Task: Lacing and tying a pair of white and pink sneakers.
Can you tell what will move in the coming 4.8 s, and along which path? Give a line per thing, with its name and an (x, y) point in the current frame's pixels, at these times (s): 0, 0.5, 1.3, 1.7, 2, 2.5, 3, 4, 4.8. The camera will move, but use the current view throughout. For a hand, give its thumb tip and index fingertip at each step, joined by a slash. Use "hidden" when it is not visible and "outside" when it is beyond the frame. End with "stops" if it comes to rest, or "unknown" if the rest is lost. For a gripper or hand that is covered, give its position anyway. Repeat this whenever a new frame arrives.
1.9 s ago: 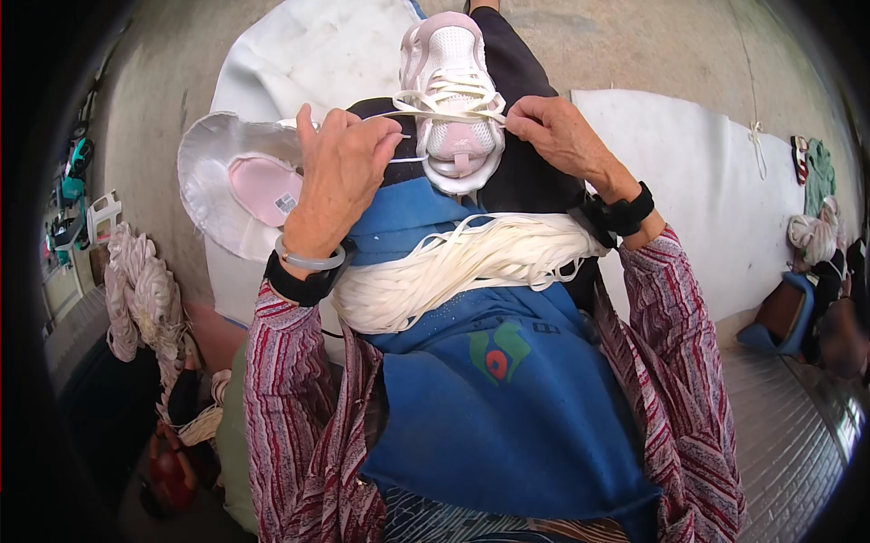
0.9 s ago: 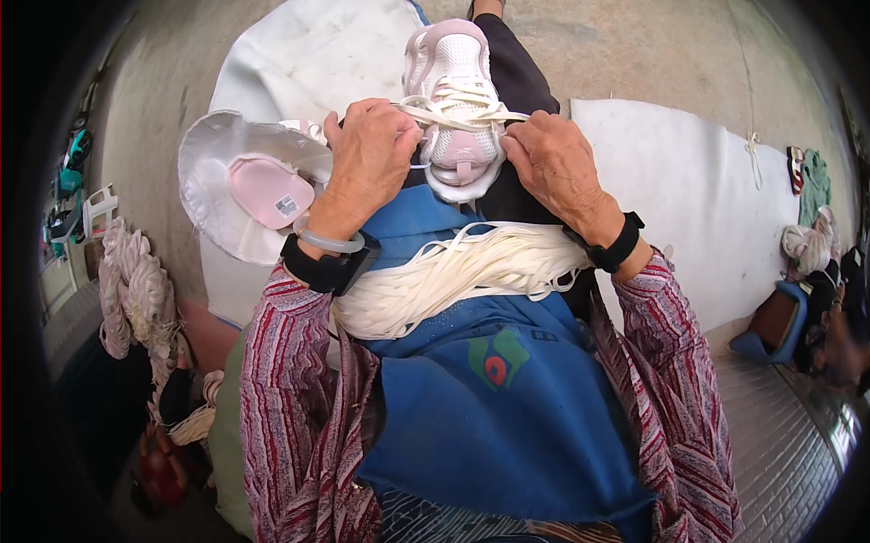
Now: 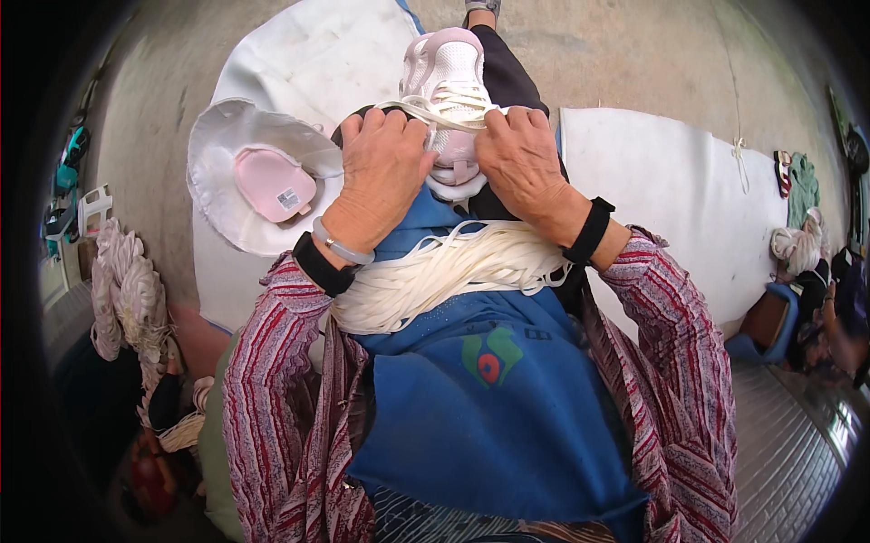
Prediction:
white and pink sneaker upper: (450, 111) (448, 109) (453, 109) (453, 113) (453, 113) (453, 113) (453, 113) (472, 114) (277, 170)
left hand: (424, 155)/(420, 134) (425, 143)/(432, 137) (412, 80)/(400, 79) (407, 164)/(393, 164) (409, 170)/(393, 164) (401, 177)/(379, 179) (428, 209)/(420, 202) (222, 208)/(228, 205) (213, 286)/(194, 262)
right hand: (491, 149)/(497, 148) (469, 117)/(471, 108) (491, 147)/(498, 139) (512, 167)/(521, 174) (508, 168)/(516, 176) (505, 174)/(513, 180) (516, 117)/(514, 116) (501, 95)/(480, 78) (297, 273)/(275, 229)

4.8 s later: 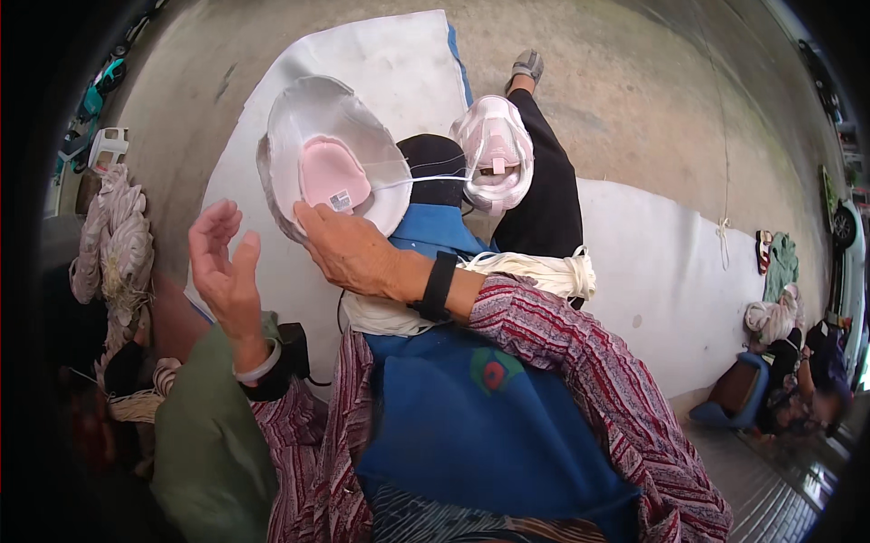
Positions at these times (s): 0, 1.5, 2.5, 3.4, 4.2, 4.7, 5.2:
white and pink sneaker upper: (333, 160) (340, 137) stops
white and pink sneaker upper: (495, 152) (488, 159) (489, 161) (485, 153) (455, 163) (478, 155) (496, 151)
left hand: (251, 237)/(240, 208) outside (654, 542)/(669, 510) (488, 123)/(488, 113) (453, 122)/(453, 148) (464, 98)/(470, 113) (462, 163)/(483, 120)
right hand: (320, 260)/(312, 214) (518, 176)/(513, 147) (519, 178)/(516, 152) (512, 179)/(514, 150) (493, 205)/(494, 179) (500, 207)/(508, 189) (505, 198)/(521, 179)

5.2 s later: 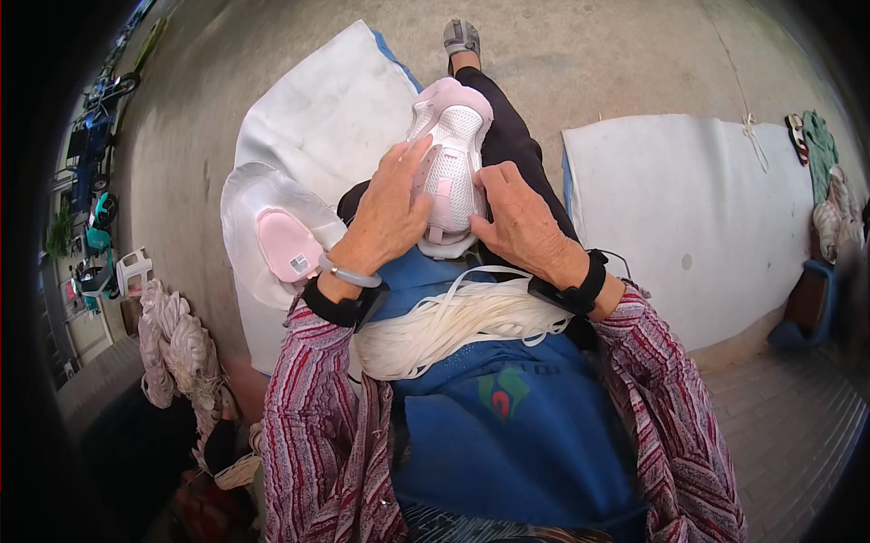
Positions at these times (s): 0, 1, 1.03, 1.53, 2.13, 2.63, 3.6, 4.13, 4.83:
white shoelace: hidden hidden hidden hidden hidden hidden (581, 246) (637, 224) (640, 161)
left hand: (421, 194)/(422, 139) (433, 217)/(436, 198) (433, 218)/(435, 200) (439, 224)/(434, 201) (434, 232)/(437, 177) (418, 225)/(429, 174) (449, 224)/(464, 193) (561, 303)/(575, 252) (540, 246)/(556, 236)
right hand: (479, 214)/(488, 186) (486, 199)/(484, 179) (486, 200)/(482, 180) (477, 204)/(480, 179) (512, 184)/(514, 177) (596, 256)/(587, 246) (593, 257)/(583, 253) (683, 211)/(680, 203) (707, 133)/(689, 125)

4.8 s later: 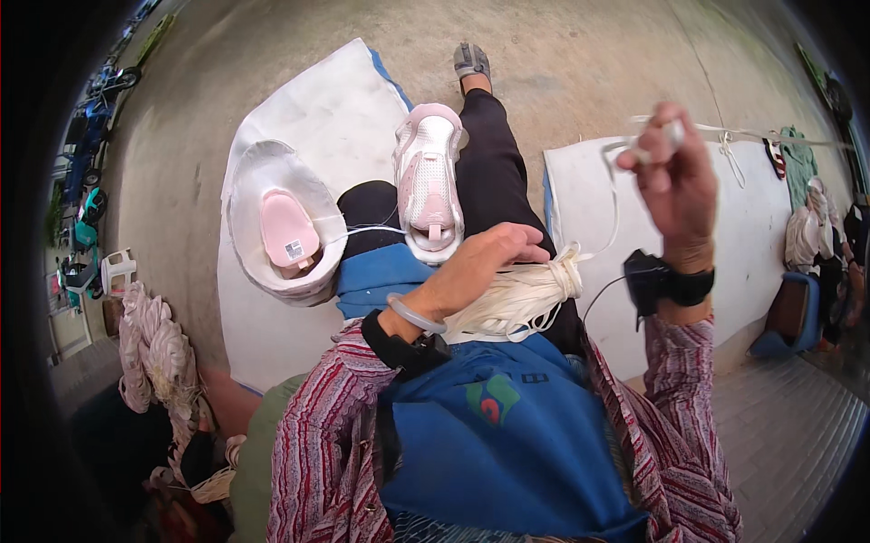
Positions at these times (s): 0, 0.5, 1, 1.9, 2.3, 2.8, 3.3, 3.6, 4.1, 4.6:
white and pink sneaker upper: (430, 182) (430, 182) (430, 182) (424, 181) (421, 185) (418, 182) (394, 177) stops
white shoelace: (618, 156) (366, 217) (333, 213) (401, 177) (399, 180) (396, 199) (401, 247) (415, 241) (389, 235) (430, 263)
left hand: (523, 245)/(538, 238) (260, 189)/(284, 174) (266, 196)/(292, 192) (411, 224)/(396, 217) (393, 212)/(385, 210) (428, 238)/(437, 240) (452, 338)/(471, 331) (391, 298)/(412, 294) (365, 210)/(396, 203) (416, 247)/(423, 242)
right hand: (680, 126)/(663, 119) (471, 217)/(469, 195) (574, 165)/(566, 191) (458, 213)/(465, 197) (451, 205)/(455, 182) (445, 203)/(456, 180) (389, 216)/(387, 246) (419, 230)/(411, 251) (415, 264)/(411, 257) (458, 166)/(440, 179)

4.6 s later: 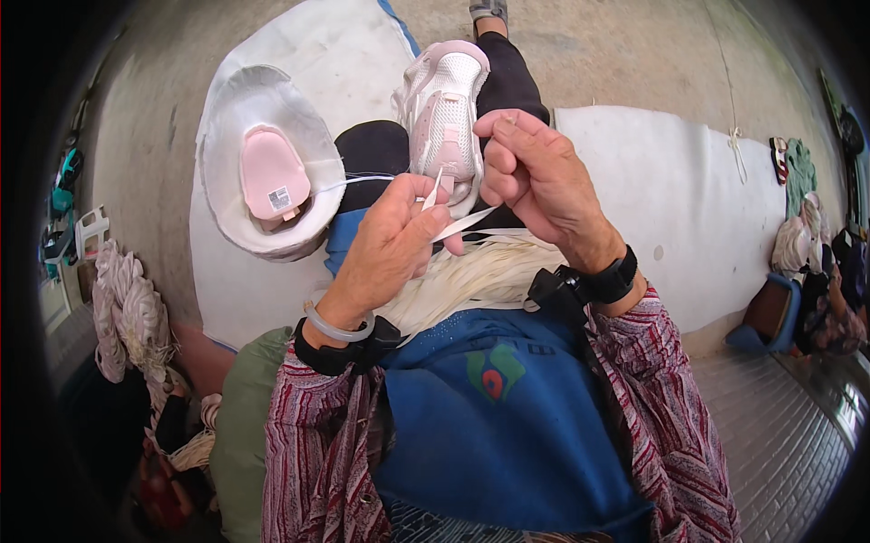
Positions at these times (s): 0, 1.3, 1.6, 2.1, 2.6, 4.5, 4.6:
white shoelace: (455, 224) (439, 171) (440, 173) (438, 174) (439, 176) (430, 183) (428, 183)
left hand: (441, 203)/(445, 198) (442, 108)/(436, 96) (445, 106)/(441, 96) (445, 104)/(442, 95) (444, 106)/(441, 98) (427, 118)/(421, 107) (426, 118)/(420, 106)
right hand: (503, 118)/(478, 129) (478, 108)/(477, 107) (477, 107)/(477, 106) (473, 107)/(473, 103) (469, 107)/(472, 104) (443, 106)/(441, 95) (444, 105)/(442, 93)

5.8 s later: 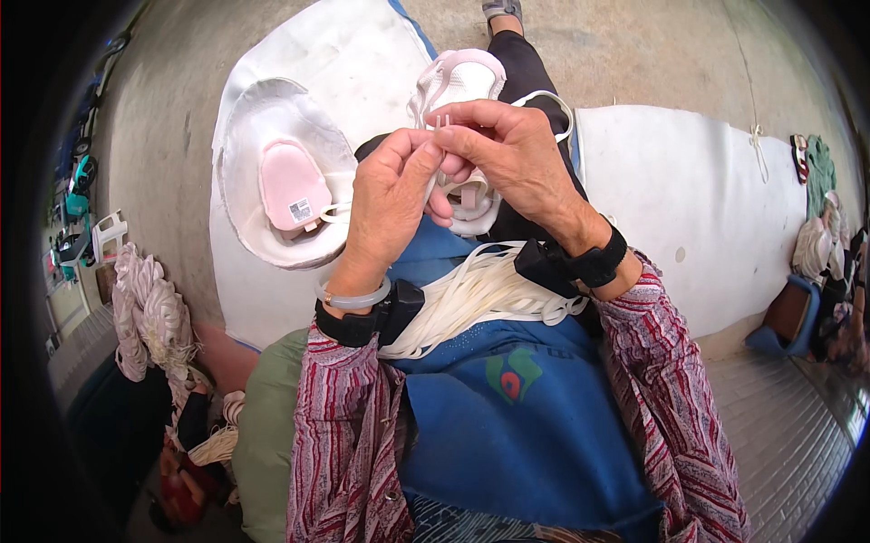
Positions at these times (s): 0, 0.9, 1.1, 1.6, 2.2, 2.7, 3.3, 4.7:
white and pink sneaker upper: (459, 109) (459, 109) (459, 109) (459, 109) (459, 109) (459, 109) (459, 109) (466, 134)
white shoelace: (438, 156) (282, 226) (289, 226) (267, 185) (348, 184) (348, 191) (475, 125) (465, 113)
left hand: (436, 143)/(451, 147) (88, 415)/(87, 418) unknown
right hand: (445, 131)/(434, 130) (520, 132)/(514, 135) (468, 193)/(459, 170) (478, 197)/(472, 179) (450, 176)/(440, 131) (563, 108)/(509, 117) (797, 156)/(798, 139) (517, 128)/(512, 121)

